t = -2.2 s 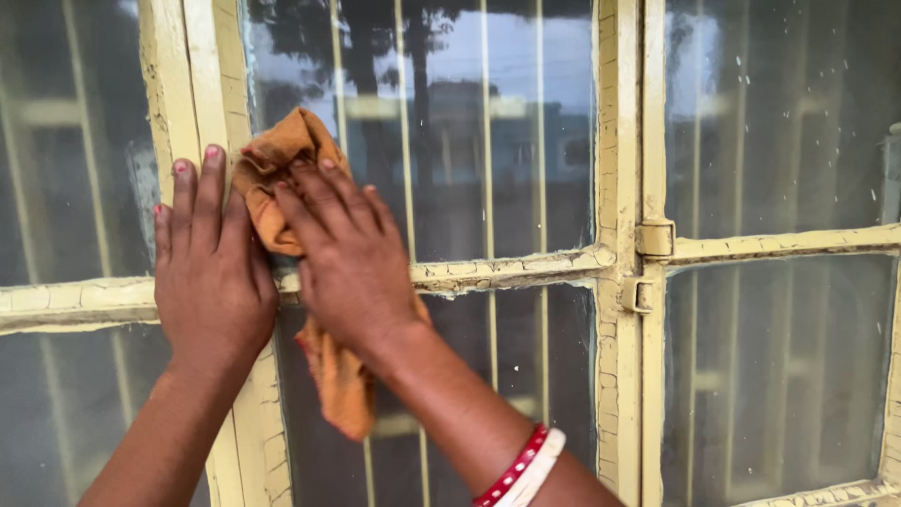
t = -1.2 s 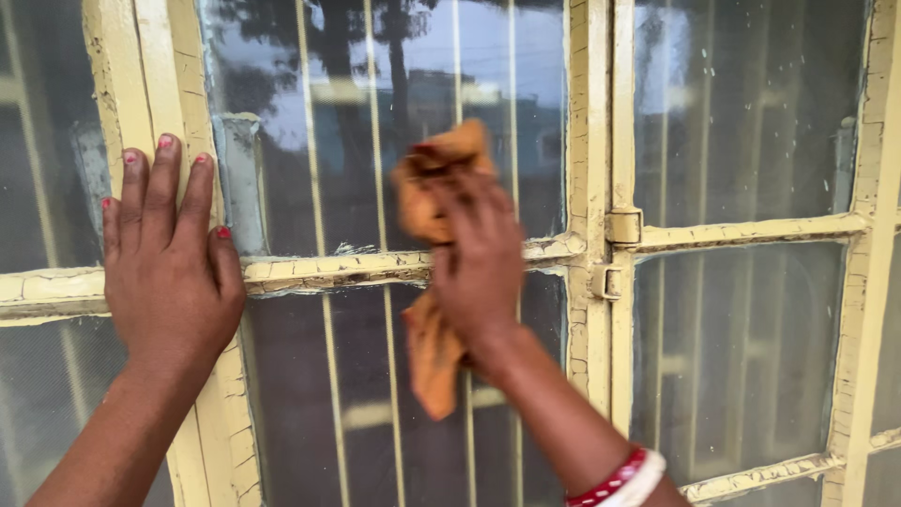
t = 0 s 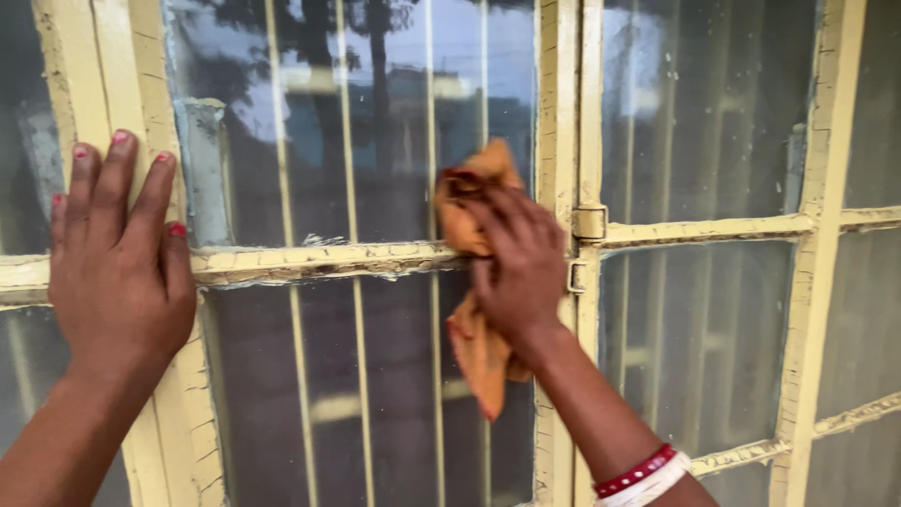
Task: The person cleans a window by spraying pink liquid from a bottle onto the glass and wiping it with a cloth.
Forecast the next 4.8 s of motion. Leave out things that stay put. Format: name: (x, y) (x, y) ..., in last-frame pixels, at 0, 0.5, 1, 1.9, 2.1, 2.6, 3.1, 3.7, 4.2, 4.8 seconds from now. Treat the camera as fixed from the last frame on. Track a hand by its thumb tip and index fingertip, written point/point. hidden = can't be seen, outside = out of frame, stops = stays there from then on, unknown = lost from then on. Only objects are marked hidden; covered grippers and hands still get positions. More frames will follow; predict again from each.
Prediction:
orange cloth: (479, 261) (445, 261) (261, 290) (494, 274) (499, 271) (439, 279) (257, 312) (458, 311) (435, 330) (292, 404)
left hand: (174, 229)/(169, 161) (193, 266)/(189, 199) (209, 284)/(193, 225) (221, 305)/(210, 242) (224, 310)/(214, 247) (223, 318)/(217, 255) (224, 326)/(205, 261) (227, 325)/(216, 264) (217, 325)/(211, 267) (238, 400)/(235, 334)
right hand: (486, 250)/(477, 197) (456, 256)/(449, 200) (262, 297)/(237, 233) (498, 263)/(490, 217) (508, 265)/(497, 214) (446, 280)/(443, 224) (263, 325)/(232, 258) (467, 299)/(456, 249) (440, 330)/(441, 275) (303, 409)/(256, 383)

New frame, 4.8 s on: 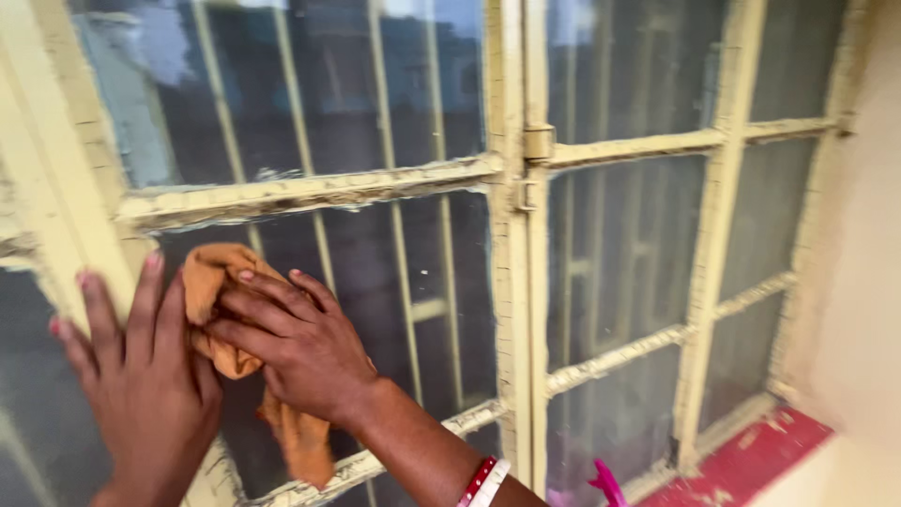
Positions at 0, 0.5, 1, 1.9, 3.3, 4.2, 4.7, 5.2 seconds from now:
orange cloth: (253, 338) (438, 377) (530, 431) (562, 433) (230, 322) (255, 286) (275, 284) (225, 291)
pink spray bottle: (610, 493) (610, 493) (610, 493) (618, 477) (558, 367) (529, 342) (537, 336) (496, 327)
left hand: (194, 338)/(178, 271) (430, 366)/(402, 329) (531, 421)/(530, 411) (569, 439)/(547, 426) (279, 375)/(325, 291) (289, 320)/(295, 219) (296, 295)/(275, 214) (262, 310)/(247, 219)
right hand: (265, 342)/(210, 321) (438, 359)/(417, 328) (607, 424)/(595, 403) (589, 488)/(589, 445) (459, 319)/(454, 299) (447, 305)/(439, 293) (461, 294)/(457, 296) (420, 282)/(420, 286)

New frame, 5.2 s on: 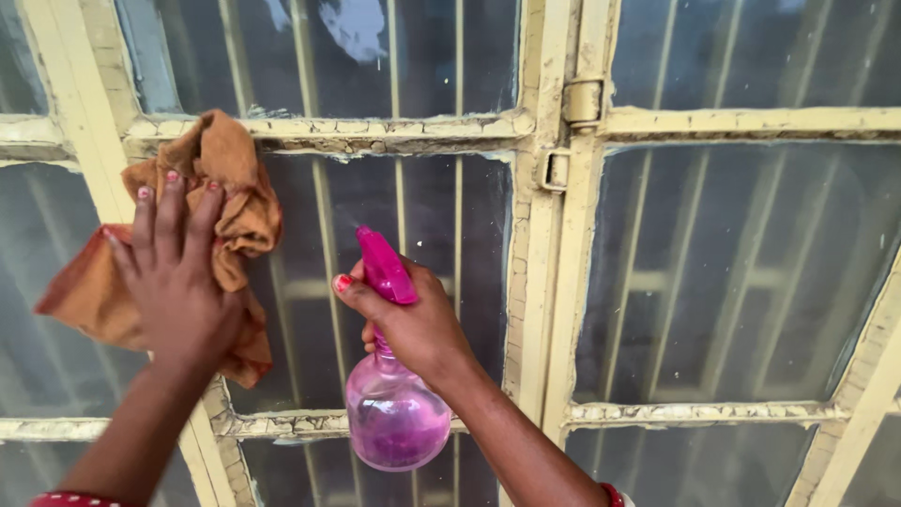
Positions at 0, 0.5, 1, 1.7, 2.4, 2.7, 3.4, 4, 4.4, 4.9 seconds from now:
orange cloth: (183, 246) (246, 236) (312, 234) (288, 234) (420, 220) (400, 231) (349, 247) (346, 251) (345, 252) (338, 244)
pink spray bottle: (393, 359) (389, 363) (452, 371) (535, 382) (528, 376) (527, 369) (515, 356) (515, 377) (510, 375) (454, 366)
left hand: (227, 268)/(211, 186) (275, 270)/(279, 193) (357, 274)/(342, 189) (329, 271)/(315, 214) (415, 271)/(447, 185) (423, 275)/(416, 193) (360, 288)/(368, 212) (362, 280)/(365, 213) (364, 274)/(369, 210) (347, 282)/(380, 216)
right hand: (340, 284)/(352, 287) (346, 293)/(358, 295) (422, 295)/(432, 293) (492, 311)/(488, 308) (486, 312)/(483, 310) (483, 301)/(483, 310) (470, 301)/(471, 305) (469, 326)/(467, 321) (462, 318)/(461, 312) (411, 300)/(421, 295)

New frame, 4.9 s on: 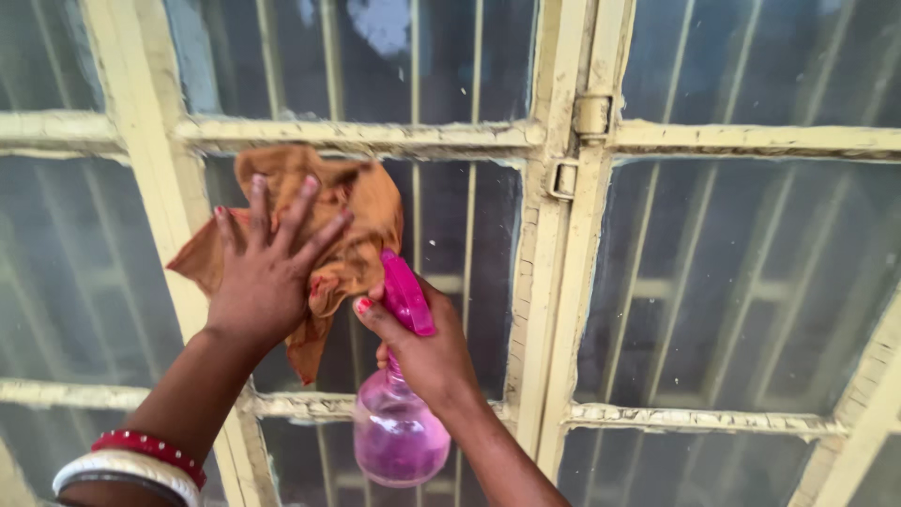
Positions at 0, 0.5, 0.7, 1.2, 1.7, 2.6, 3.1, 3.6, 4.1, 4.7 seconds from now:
orange cloth: (303, 242) (222, 197) (200, 197) (17, 76) (90, 121) (122, 115) (68, 145) (90, 156) (126, 159) (137, 162)
pink spray bottle: (401, 376) (250, 356) (158, 362) (66, 346) (83, 322) (30, 371) (6, 365) (7, 398) (102, 415) (94, 419)
left hand: (310, 281)/(346, 217) (221, 219)/(257, 166) (192, 201)/(223, 163) outside (131, 174)/(101, 100) (141, 159)/(119, 80) (100, 185)/(65, 89) (125, 196)/(90, 99) (141, 179)/(90, 84) (143, 177)/(106, 90)
right hand: (361, 305)/(374, 301) (214, 263)/(240, 264) (107, 261)/(147, 259) (24, 229)/(60, 240) (55, 226)/(87, 228) outside/(34, 246) outside outside/(7, 280) (61, 278)/(106, 276) (54, 282)/(102, 277)

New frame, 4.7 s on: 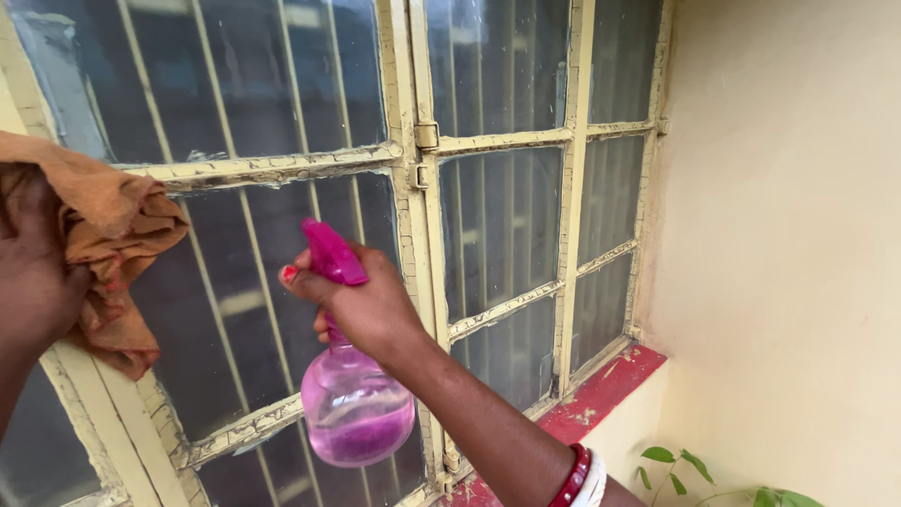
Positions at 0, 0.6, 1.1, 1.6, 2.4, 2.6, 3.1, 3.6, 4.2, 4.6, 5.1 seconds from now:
orange cloth: (92, 239) (49, 223) (146, 271) (35, 28) (99, 64) (82, 65) (42, 62) outside (123, 26) (275, 84) outside
pink spray bottle: (349, 352) (276, 347) (214, 271) (134, 158) (207, 171) (202, 174) (209, 186) (224, 185) (330, 179) (368, 183) (246, 165)
left hand: (94, 256)/(50, 169) (85, 251)/(60, 173) (204, 285)/(217, 242) (111, 76)/outside (147, 105)/outside (155, 87)/outside (128, 140)/(95, 19) (61, 102)/outside (175, 64)/outside (295, 113)/(315, 44) outside
right hand: (288, 276)/(298, 272) (196, 276)/(212, 277) (143, 194)/(155, 198) (54, 46)/(70, 37) (171, 75)/(182, 84) (161, 78)/(177, 88) (172, 99)/(181, 107) (191, 87)/(191, 87) (313, 85)/(313, 92) (363, 90)/(356, 82) (223, 66)/(219, 62)

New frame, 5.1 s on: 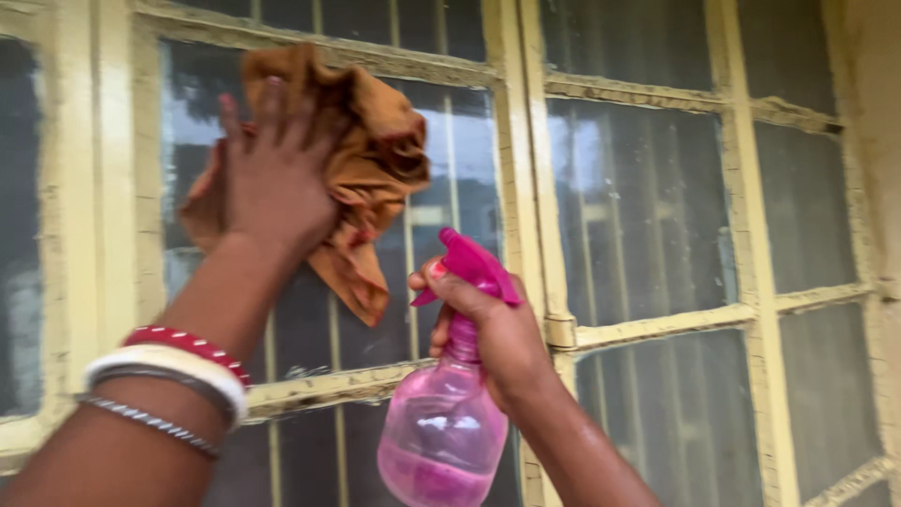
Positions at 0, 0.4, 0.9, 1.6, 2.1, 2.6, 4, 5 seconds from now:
orange cloth: (321, 169) (212, 163) (438, 141) (393, 228) (259, 242) (404, 274) (244, 254) (423, 343)
pink spray bottle: (453, 376) (434, 345) (556, 337) (472, 366) (451, 402) (558, 404) (432, 446) (504, 487)
left hand: (324, 172)/(336, 115) (224, 164)/(223, 101) (450, 152)/(459, 104) (391, 237)/(413, 189) (277, 241)/(260, 175) (408, 274)/(426, 217) (251, 266)/(242, 194) (430, 362)/(456, 305)
right hand: (440, 277)/(431, 270) (417, 250)/(412, 257) (546, 230)/(531, 233) (464, 260)/(457, 258) (436, 307)/(427, 305) (542, 309)/(531, 304) (407, 348)/(402, 349) (488, 378)/(475, 367)

